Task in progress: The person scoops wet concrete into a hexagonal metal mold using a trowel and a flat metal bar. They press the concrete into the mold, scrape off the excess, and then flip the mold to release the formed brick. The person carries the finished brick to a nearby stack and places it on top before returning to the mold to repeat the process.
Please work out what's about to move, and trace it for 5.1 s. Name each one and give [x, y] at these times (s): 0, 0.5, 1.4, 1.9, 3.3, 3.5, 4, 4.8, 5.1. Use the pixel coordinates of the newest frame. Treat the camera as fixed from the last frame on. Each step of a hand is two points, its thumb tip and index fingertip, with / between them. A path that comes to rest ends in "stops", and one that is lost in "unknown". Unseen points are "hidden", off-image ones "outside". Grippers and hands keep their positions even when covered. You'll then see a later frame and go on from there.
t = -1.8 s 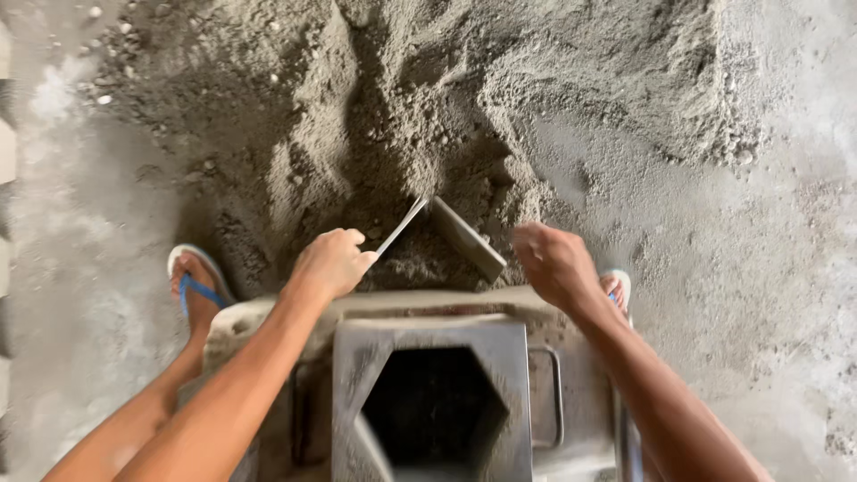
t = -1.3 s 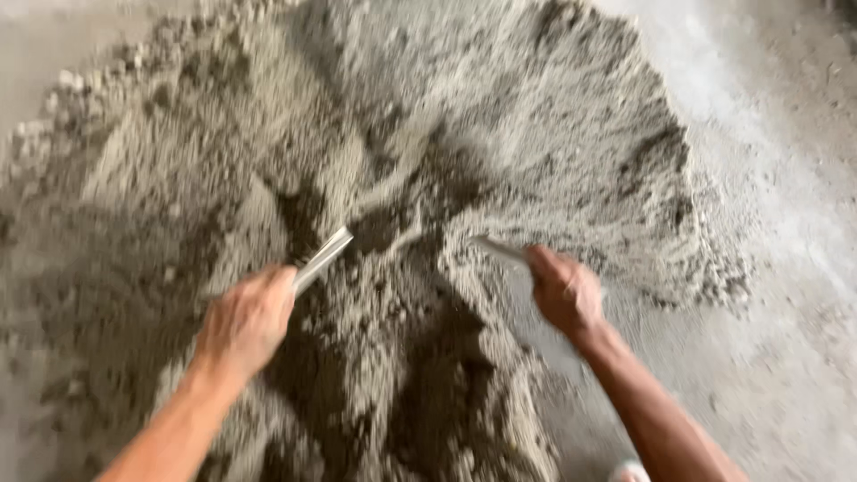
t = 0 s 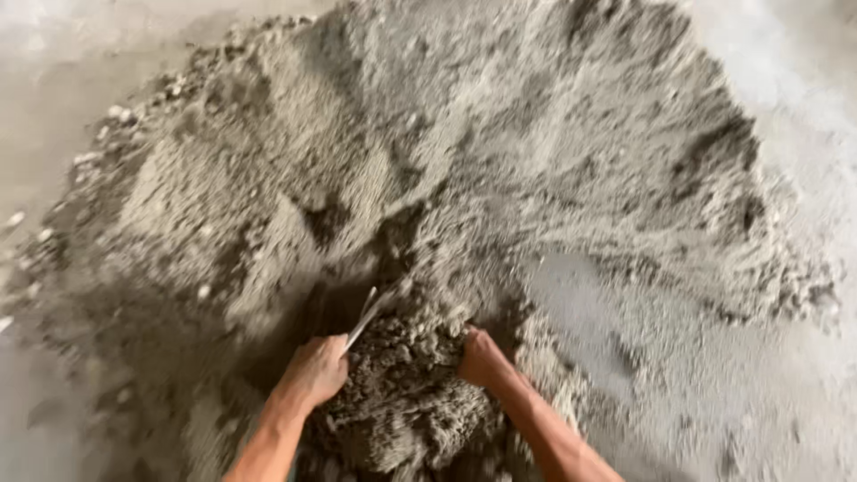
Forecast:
metal scraper plate: [362, 321] [343, 235] [337, 351] [369, 418] outside outside outside outside [313, 461]
metal scraper plate: [469, 335] [561, 287] [567, 328] [467, 403] outside hidden hidden outside outside
left hand: [344, 353]/[339, 358] [323, 255]/[320, 263] [319, 384]/[305, 403] [339, 467]/[335, 471] outside outside outside outside outside
right hand: [468, 355]/[468, 357] [569, 278]/[573, 258] [569, 307]/[569, 297] [481, 410]/[479, 401] outside outside outside outside outside

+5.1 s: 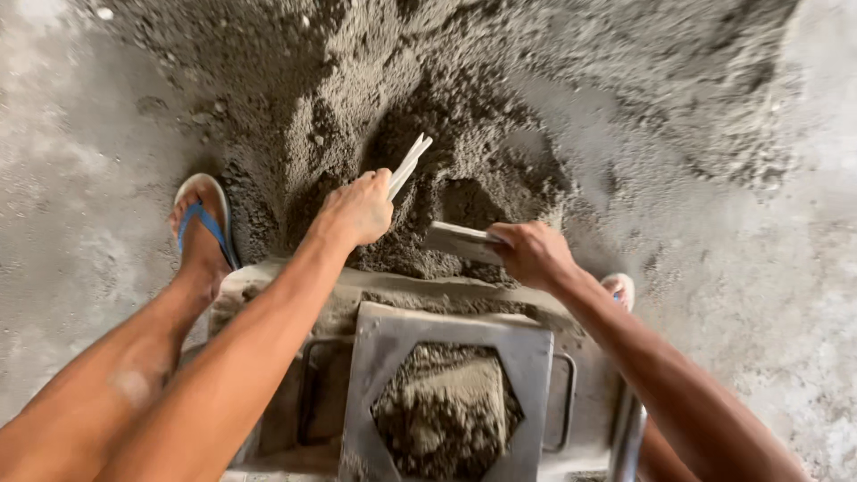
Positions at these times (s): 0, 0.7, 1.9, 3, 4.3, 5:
metal scraper plate: [406, 167] [357, 195] [411, 357] [478, 184] hidden [447, 222]
metal scraper plate: [469, 244] [449, 257] outside [530, 185] hidden [525, 224]
left hand: [386, 209]/[386, 191] [342, 225]/[340, 194] [378, 437]/[386, 396] [450, 204]/[449, 206] [2, 394]/[27, 403] outside/[141, 480]
right hand: [491, 249]/[489, 248] [462, 256]/[466, 258] outside [541, 227]/[545, 222] [301, 365]/[303, 354] outside

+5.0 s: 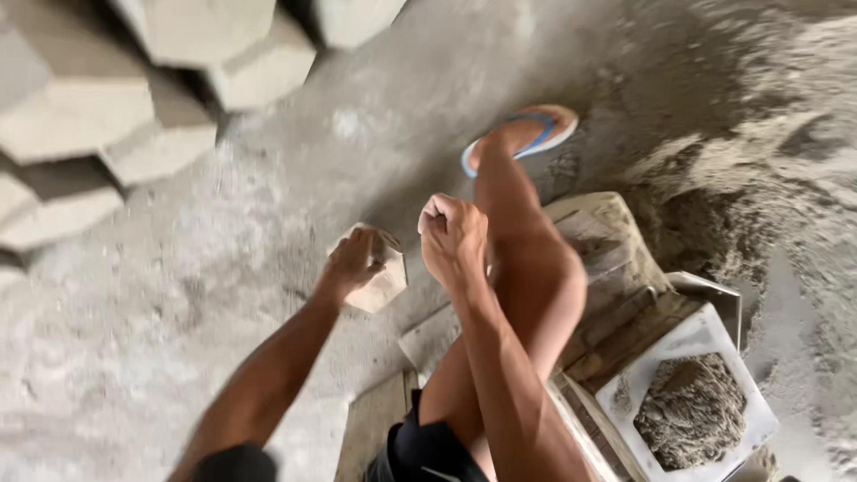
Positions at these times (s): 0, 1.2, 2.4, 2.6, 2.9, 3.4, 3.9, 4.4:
wooden hexagonal tamper: [368, 268] [798, 479] [683, 408] [670, 406] [683, 399] [673, 388] [641, 383] [638, 374]
left hand: [386, 265]/[378, 235] outside/[769, 443] [657, 391]/[692, 369] [648, 386]/[700, 366] [673, 395]/[707, 374] [679, 408]/[702, 375] [669, 416]/[711, 382] [696, 450]/[744, 426]
right hand: [442, 214]/[431, 229] outside outside outside outside outside outside outside

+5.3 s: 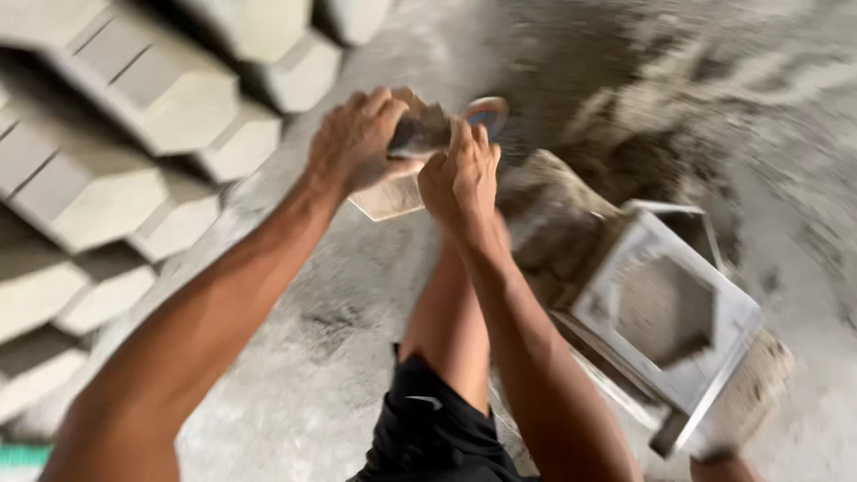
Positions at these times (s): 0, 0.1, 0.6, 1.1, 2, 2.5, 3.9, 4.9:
wooden hexagonal tamper: [402, 154] [367, 198] [371, 270] stops
flat rectangular metal sheet: hidden hidden hidden hidden hidden outside outside [811, 337]
left hand: [418, 171]/[398, 125] [378, 206]/[366, 158] [412, 205]/[395, 180] [671, 295]/[666, 247] outside outside [728, 275]/[733, 254] [640, 223]/[659, 206]
right hand: [448, 167]/[450, 125] [393, 200]/[408, 166] [447, 182]/[445, 147] [724, 315]/[770, 326] outside outside [756, 394]/[782, 393] [708, 344]/[721, 324]

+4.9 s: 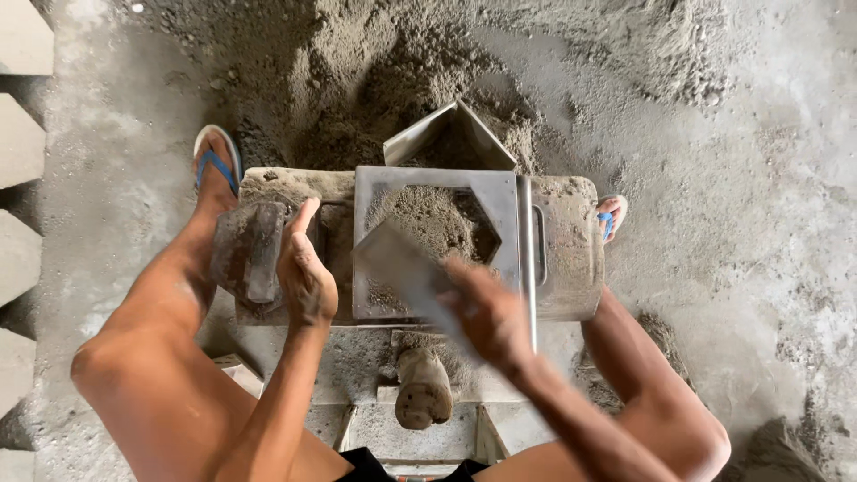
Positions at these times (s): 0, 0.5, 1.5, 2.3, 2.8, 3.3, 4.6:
flat rectangular metal sheet: [422, 288] [475, 184] [755, 428] outside [643, 352] [514, 254] [420, 263]
left hand: [294, 238]/[312, 199] [392, 221]/[387, 186] [798, 408]/[799, 394] [831, 442]/[813, 420] [554, 209]/[558, 187] [379, 232]/[370, 195] [315, 255]/[322, 210]
right hand: [458, 279]/[458, 249] [494, 187]/[511, 152] [741, 439]/[750, 446] outside [651, 351]/[662, 328] [514, 257]/[537, 235] [417, 249]/[437, 258]

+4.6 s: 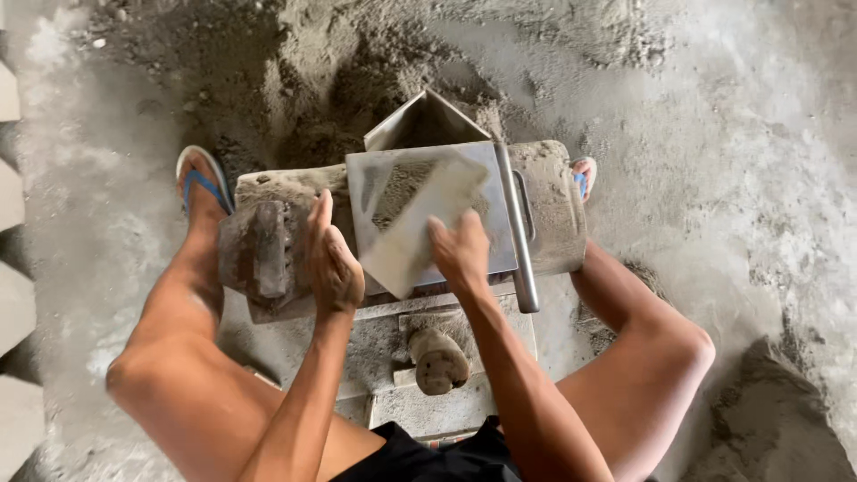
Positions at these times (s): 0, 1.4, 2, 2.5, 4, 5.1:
round steel bar: [516, 228] [516, 228] [516, 228] [516, 228] [541, 205] [477, 240]
flat rectangular metal sheet: [423, 225] [779, 308] [721, 338] stops
dark hexagonal press plate: [268, 250] [268, 250] [268, 250] [273, 246] [434, 219] [436, 199]
left hand: [329, 229]/[329, 189] [746, 288]/[736, 287] [612, 207]/[614, 200] [288, 224]/[244, 216] [472, 217]/[463, 192] [449, 268]/[402, 179]
right hand: [417, 217]/[435, 225] [801, 313]/[836, 293] [668, 217]/[666, 232] [330, 224]/[318, 207] [542, 228]/[538, 227] [455, 223]/[453, 250]

